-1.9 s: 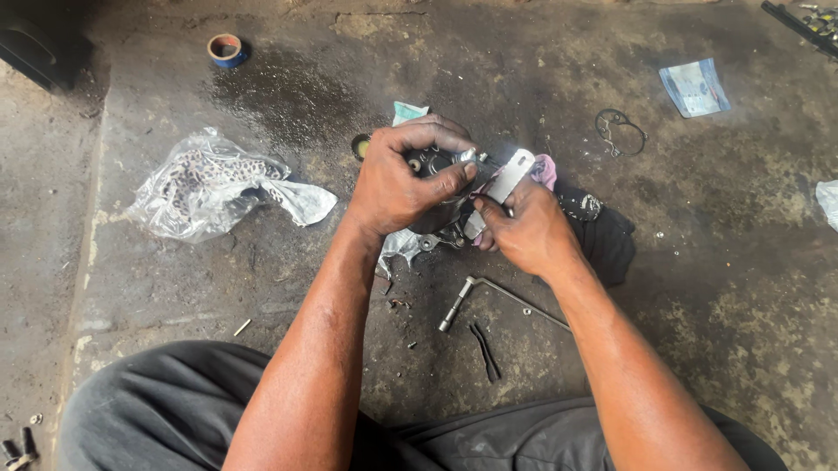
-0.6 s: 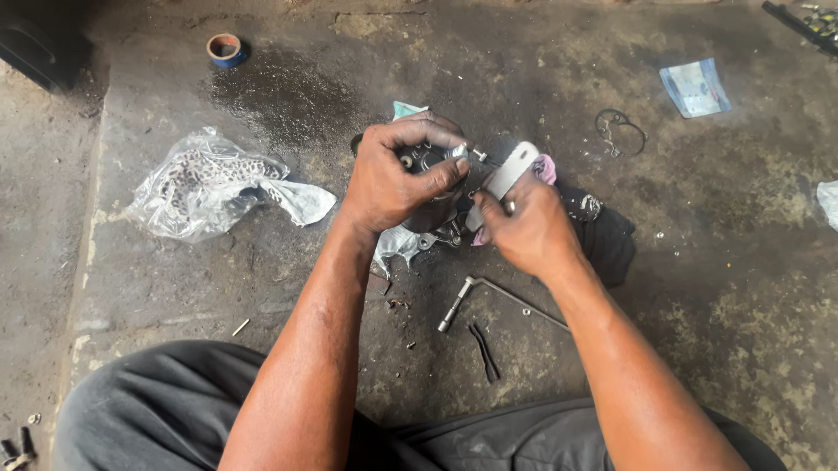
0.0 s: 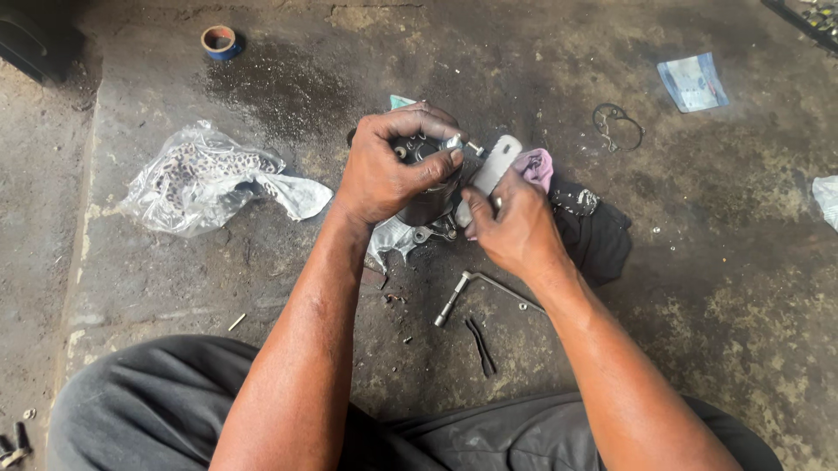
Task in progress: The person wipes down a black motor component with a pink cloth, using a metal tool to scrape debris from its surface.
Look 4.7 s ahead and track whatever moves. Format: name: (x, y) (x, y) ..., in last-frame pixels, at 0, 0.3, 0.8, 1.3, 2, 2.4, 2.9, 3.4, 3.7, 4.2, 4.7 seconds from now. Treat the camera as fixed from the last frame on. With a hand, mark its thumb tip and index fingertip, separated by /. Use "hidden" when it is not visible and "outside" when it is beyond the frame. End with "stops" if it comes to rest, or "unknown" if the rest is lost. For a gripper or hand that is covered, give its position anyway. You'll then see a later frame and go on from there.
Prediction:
pink cloth: (534, 166) (534, 166) (534, 166) (534, 166) (534, 166) (534, 166) (534, 166) (534, 166) (534, 166) (453, 222) (450, 245)
flat metal scraper blade: (490, 175) (493, 173) (497, 174) (502, 176) (508, 174) (520, 180) (507, 181) (512, 291) (515, 347) stops
left hand: (454, 159)/(456, 141) (457, 160)/(456, 140) (455, 159)/(457, 140) (453, 157)/(455, 137) (462, 163)/(464, 142) (447, 155)/(448, 139) (440, 150)/(440, 134) (438, 151)/(439, 136) (447, 155)/(448, 136) (456, 160)/(458, 141) (455, 164)/(455, 142)
right hand: (470, 189)/(477, 181) (472, 188)/(480, 179) (476, 184)/(482, 177) (471, 196)/(479, 185) (465, 202)/(475, 193) (480, 194)/(483, 190) (471, 196)/(480, 186) (510, 263)/(524, 252) (535, 179)/(541, 177) (467, 212)/(474, 197) (478, 220)/(478, 200)

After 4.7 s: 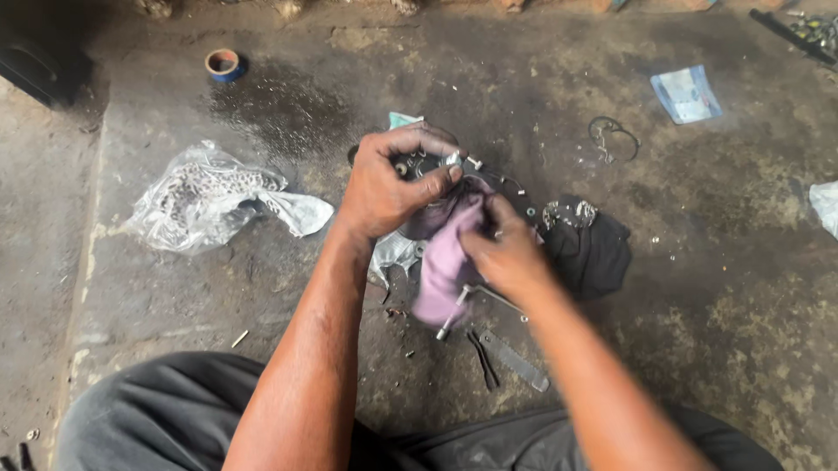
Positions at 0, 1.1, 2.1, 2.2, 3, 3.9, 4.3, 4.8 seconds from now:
black cylindrical starter motor: (427, 196) (413, 175) (408, 178) (406, 175) (395, 150) (428, 161) (496, 225) (440, 169)
pink cloth: (448, 255) (443, 222) (528, 209) (525, 214) (525, 214) (518, 224) (482, 318) (453, 229)
flat metal scraper blade: (515, 360) (515, 360) (515, 360) (515, 360) (699, 274) hidden hidden hidden
small black pliers: (483, 358) (483, 358) (483, 358) (483, 358) (695, 265) hidden hidden hidden
left hand: (452, 174)/(451, 153) (438, 154)/(438, 135) (424, 125)/(418, 111) (415, 117)/(410, 107) (417, 152)/(397, 80) (458, 166)/(443, 105) (498, 207)/(531, 167) (434, 149)/(436, 118)
right hand: (476, 228)/(476, 209) (476, 216)/(477, 202) (517, 251)/(543, 237) (512, 298)/(550, 284) (659, 260)/(654, 232) (477, 259)/(490, 182) (517, 276)/(473, 240) (466, 203)/(478, 148)

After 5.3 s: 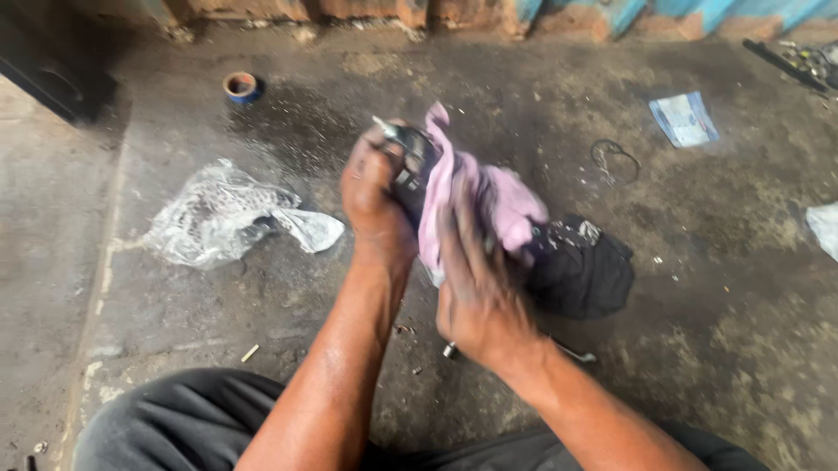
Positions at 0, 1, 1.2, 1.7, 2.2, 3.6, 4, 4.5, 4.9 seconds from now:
black cylindrical starter motor: (414, 177) (486, 258) (500, 269) (576, 178) (644, 155) (558, 189) (650, 190) (640, 207) (624, 136)
pink cloth: (474, 196) (476, 334) (486, 380) (527, 238) (629, 222) (606, 187) (639, 244) (603, 241) (564, 242)
left hand: (398, 155)/(408, 133) (474, 244)/(517, 206) (487, 237)/(537, 178) (443, 139)/(429, 108) (539, 271)/(533, 218) (513, 247)/(490, 175) (523, 277)/(523, 223) (538, 288)/(537, 257) (534, 279)/(531, 247)
right hand: (459, 264)/(467, 190) (477, 308)/(452, 271) (505, 319)/(459, 275) (602, 206)/(591, 161) (705, 164)/(658, 124) (610, 136)/(626, 98) (652, 118)/(681, 87) (639, 153)/(643, 124) (597, 158)/(592, 132)

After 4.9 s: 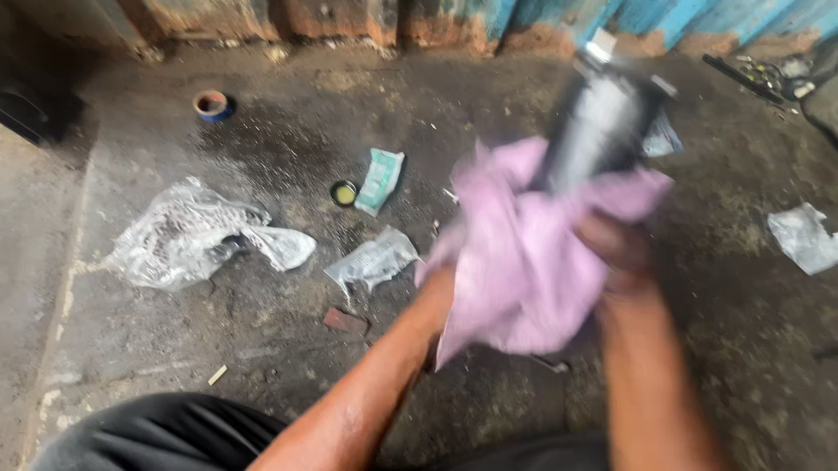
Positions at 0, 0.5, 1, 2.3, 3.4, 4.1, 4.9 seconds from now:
black cylindrical starter motor: (587, 154) (572, 156) (570, 165) (592, 207) (502, 160) (501, 158) (426, 125)
pink cloth: (534, 255) (543, 248) (546, 228) (557, 230) (459, 212) (491, 254) (509, 200)
left hand: (508, 291)/(505, 260) (499, 260)/(492, 223) (511, 259)/(490, 199) (506, 310)/(504, 314) (491, 244)/(452, 203) (487, 243)/(445, 192) (456, 220)/(455, 198)
right hand: (561, 175)/(556, 150) (552, 187)/(542, 162) (574, 194)/(565, 151) (587, 195)/(579, 168) (534, 212)/(491, 203) (490, 230)/(493, 230) (504, 225)/(511, 190)

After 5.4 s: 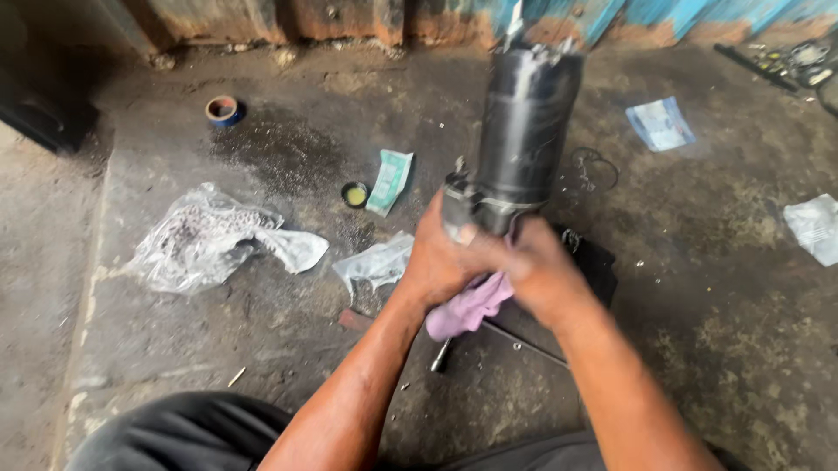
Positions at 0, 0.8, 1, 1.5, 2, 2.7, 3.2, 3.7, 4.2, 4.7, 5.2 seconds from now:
black cylindrical starter motor: (517, 150) (534, 194) (502, 180) (441, 285) (391, 286) stops
pink cloth: (471, 305) (515, 304) (482, 327) (541, 369) (563, 294) (562, 245) (535, 227) (425, 257) (521, 196) (616, 216) (582, 276)
left hand: (502, 249)/(479, 195) (495, 268)/(500, 254) (463, 235)/(458, 217) (363, 302)/(362, 266) (408, 242)/(398, 215) (577, 319)/(570, 268) (593, 288)/(587, 227) (459, 191)/(514, 136) (392, 158)/(465, 108) (469, 190)/(512, 131) (594, 350)/(618, 224)
right hand: (471, 240)/(465, 223) (545, 236)/(504, 226) (504, 334)/(492, 320) (556, 313)/(577, 303) (570, 279)/(547, 266) (617, 180)/(586, 208) (593, 170)/(569, 204) (499, 185)/(480, 175) (529, 167)/(500, 150) (582, 151)/(567, 144) (585, 179)/(573, 174)

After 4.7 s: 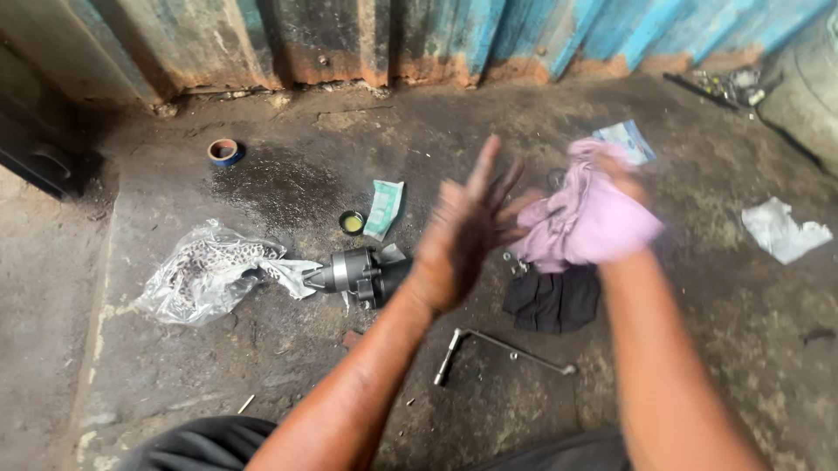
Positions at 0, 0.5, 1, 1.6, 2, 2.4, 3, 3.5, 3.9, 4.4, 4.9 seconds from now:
pink cloth: (585, 220) (557, 272) (496, 278) (489, 258) (522, 233) (561, 233) (498, 217) (463, 290) (515, 257) (496, 234) (460, 228)
left hand: (452, 196)/(487, 147) (571, 335)/(582, 222) (485, 191)/(494, 193) (518, 242)/(508, 183) (483, 239)/(496, 160) (529, 310)/(569, 250) (431, 158)/(451, 189) (460, 160)/(461, 165) (413, 153)/(456, 133) (391, 140)/(411, 147) (448, 171)/(444, 164)
right hand: (552, 164)/(539, 159) (557, 188)/(546, 185) (478, 260)/(483, 252) (495, 228)/(479, 227) (522, 227)/(509, 205) (576, 185)/(551, 179) (482, 236)/(492, 225) (469, 256)/(466, 246) (529, 230)/(506, 206) (464, 244)/(481, 226) (589, 250)/(459, 200)

